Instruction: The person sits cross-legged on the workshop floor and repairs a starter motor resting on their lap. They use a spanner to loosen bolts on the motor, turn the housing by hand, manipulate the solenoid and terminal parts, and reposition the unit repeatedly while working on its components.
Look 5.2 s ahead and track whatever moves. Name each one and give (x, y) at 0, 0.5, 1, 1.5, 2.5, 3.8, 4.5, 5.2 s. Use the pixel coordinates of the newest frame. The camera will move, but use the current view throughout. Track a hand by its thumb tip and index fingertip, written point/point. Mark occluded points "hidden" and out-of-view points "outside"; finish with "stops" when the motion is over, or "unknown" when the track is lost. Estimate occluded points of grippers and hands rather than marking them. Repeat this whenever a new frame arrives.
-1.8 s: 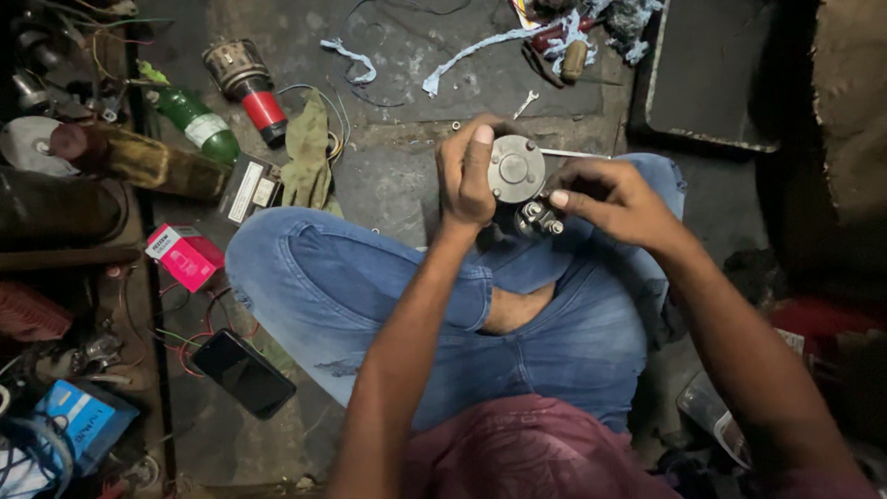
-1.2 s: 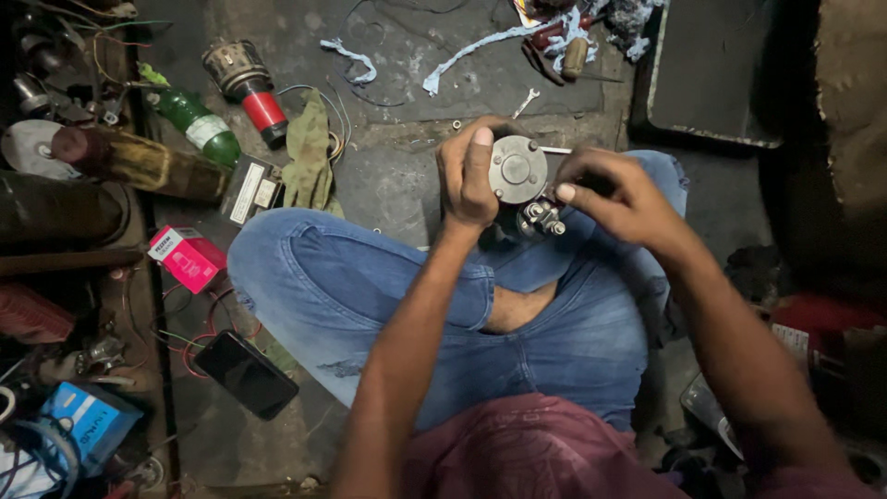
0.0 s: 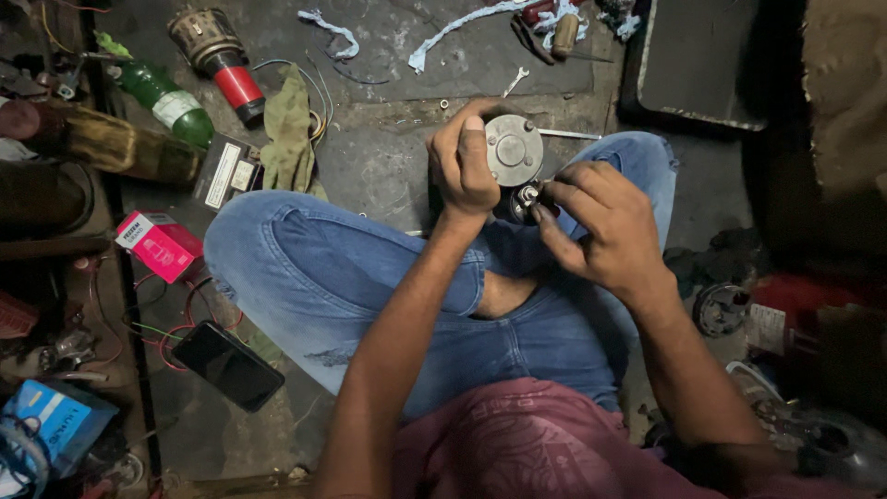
left hand: (475, 118)/(503, 110) (475, 116)/(504, 111) (479, 109)/(502, 117) (466, 112)/(499, 122) (478, 108)/(503, 120) (486, 107)/(502, 120) stops
right hand: (541, 219)/(546, 189) (544, 214)/(554, 186) (551, 180)/(544, 171) (543, 183)/(539, 178) (552, 191)/(550, 168) (549, 178)/(541, 174) (546, 176)/(541, 172) (546, 191)/(548, 177)

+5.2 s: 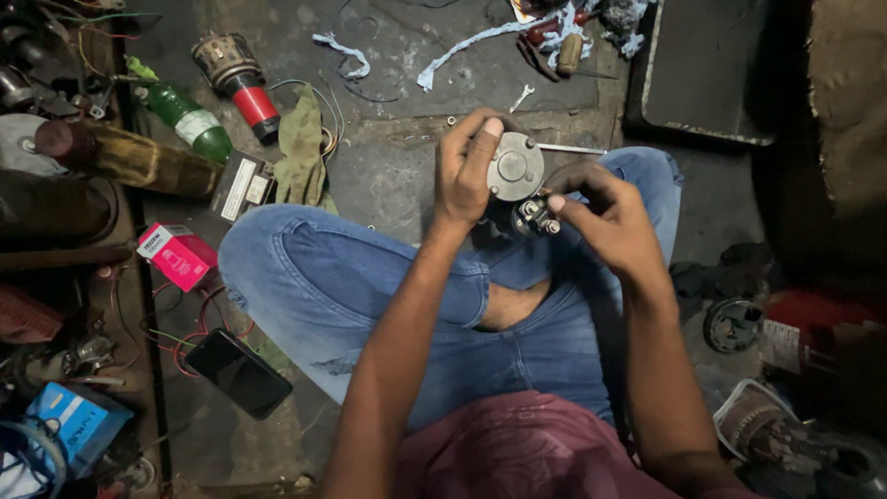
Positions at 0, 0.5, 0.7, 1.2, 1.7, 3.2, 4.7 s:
left hand: (495, 123)/(512, 136) (497, 122)/(510, 128) (497, 123)/(514, 134) (496, 123)/(513, 136) (503, 119)/(512, 119) (464, 131)/(498, 131) (523, 211)/(480, 125)
right hand: (552, 204)/(553, 191) (556, 178)/(550, 169) (552, 200)/(553, 189) (551, 202)/(557, 186) (568, 188)/(564, 190) (522, 224)/(541, 195) (523, 216)/(519, 200)

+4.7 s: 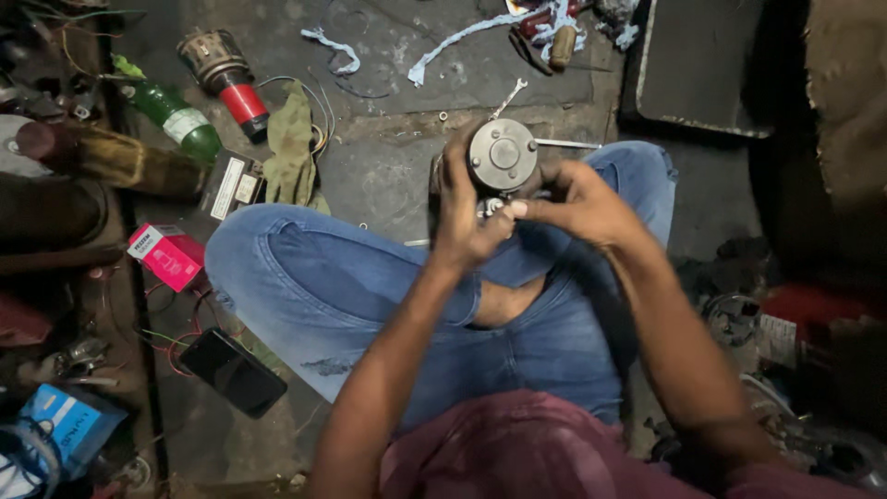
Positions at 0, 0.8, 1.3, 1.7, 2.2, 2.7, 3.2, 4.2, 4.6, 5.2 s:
left hand: (515, 207)/(472, 121) (475, 208)/(472, 120) (497, 215)/(467, 139) (511, 230)/(477, 139) (496, 217)/(475, 161) (501, 203)/(470, 179) (499, 206)/(472, 177) (497, 210)/(486, 184) stops

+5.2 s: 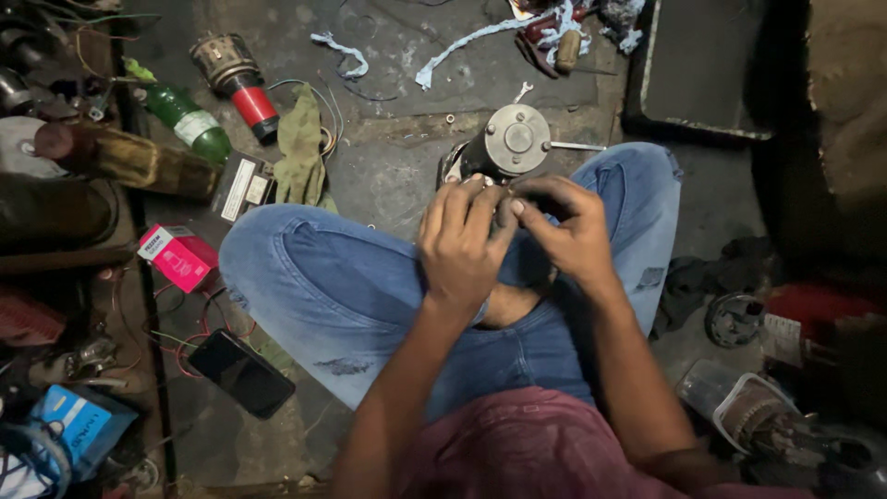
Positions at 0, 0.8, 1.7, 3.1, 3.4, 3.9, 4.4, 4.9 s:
left hand: (510, 207)/(496, 187) (512, 211)/(497, 191) (504, 211)/(495, 193) (498, 204)/(490, 183) (499, 203)/(490, 188) (509, 206)/(469, 165) (503, 210)/(480, 170) (508, 197)/(477, 166)

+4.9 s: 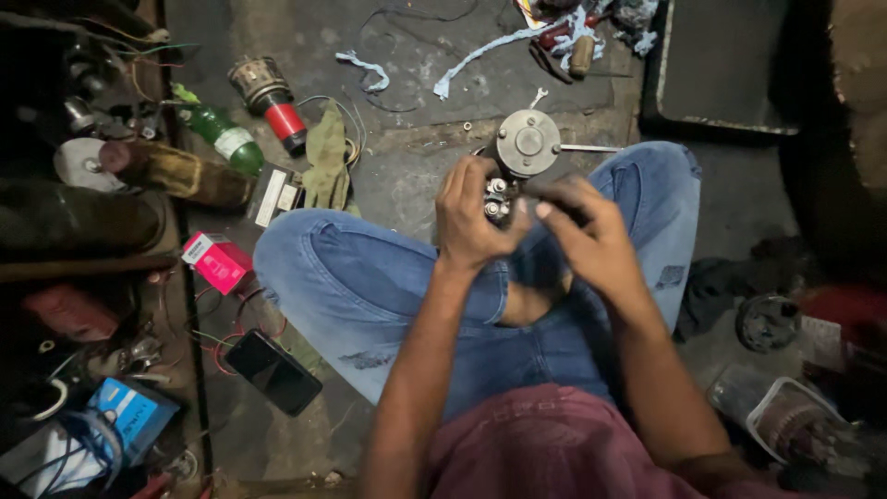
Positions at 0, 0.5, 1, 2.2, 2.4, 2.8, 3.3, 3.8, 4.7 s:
starter motor with solenoid: (513, 168) (513, 168) (513, 168) (515, 168) (513, 167) (512, 168) (506, 171) (508, 174) (513, 194)
left hand: (524, 199)/(493, 170) (516, 191)/(496, 168) (521, 192)/(498, 175) (525, 191)/(499, 179) (520, 188)/(497, 176) (513, 185)/(489, 179) (503, 194)/(490, 180) (502, 191)/(488, 181) (514, 224)/(505, 206)
right hand: (539, 209)/(527, 189) (551, 198)/(555, 153) (527, 192)/(509, 142) (532, 192)/(508, 145) (527, 191)/(505, 143) (513, 190)/(498, 147) (507, 187)/(487, 141) (511, 190)/(493, 144) (558, 167)/(550, 161)

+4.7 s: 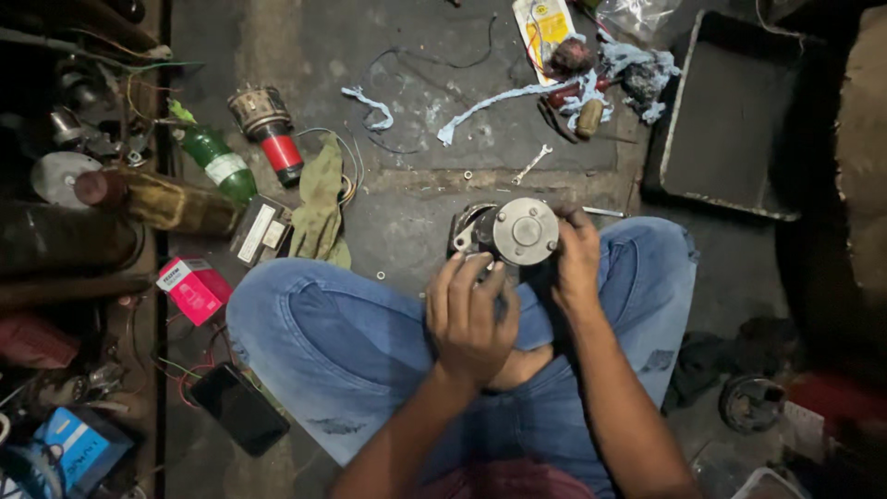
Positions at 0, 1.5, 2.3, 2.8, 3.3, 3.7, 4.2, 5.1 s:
starter motor with solenoid: (507, 247) (504, 251) (520, 241) (515, 227) (512, 226) (507, 229) stops
small metal nut: (467, 175) hidden hidden hidden (509, 239) (501, 238) hidden hidden
left hand: (504, 283)/(497, 266) (503, 296)/(488, 299) (532, 290)/(500, 246) (517, 264)/(486, 223) (517, 262)/(485, 221) (499, 277)/(463, 223) (510, 271)/(467, 246) (313, 320)/(287, 302)
right hand: (555, 220)/(548, 212) (467, 183)/(458, 154) (565, 126)/(575, 114) (528, 274)/(532, 246) (515, 260)/(508, 231) (512, 268)/(500, 223) (522, 273)/(514, 203) (504, 260)/(494, 229)

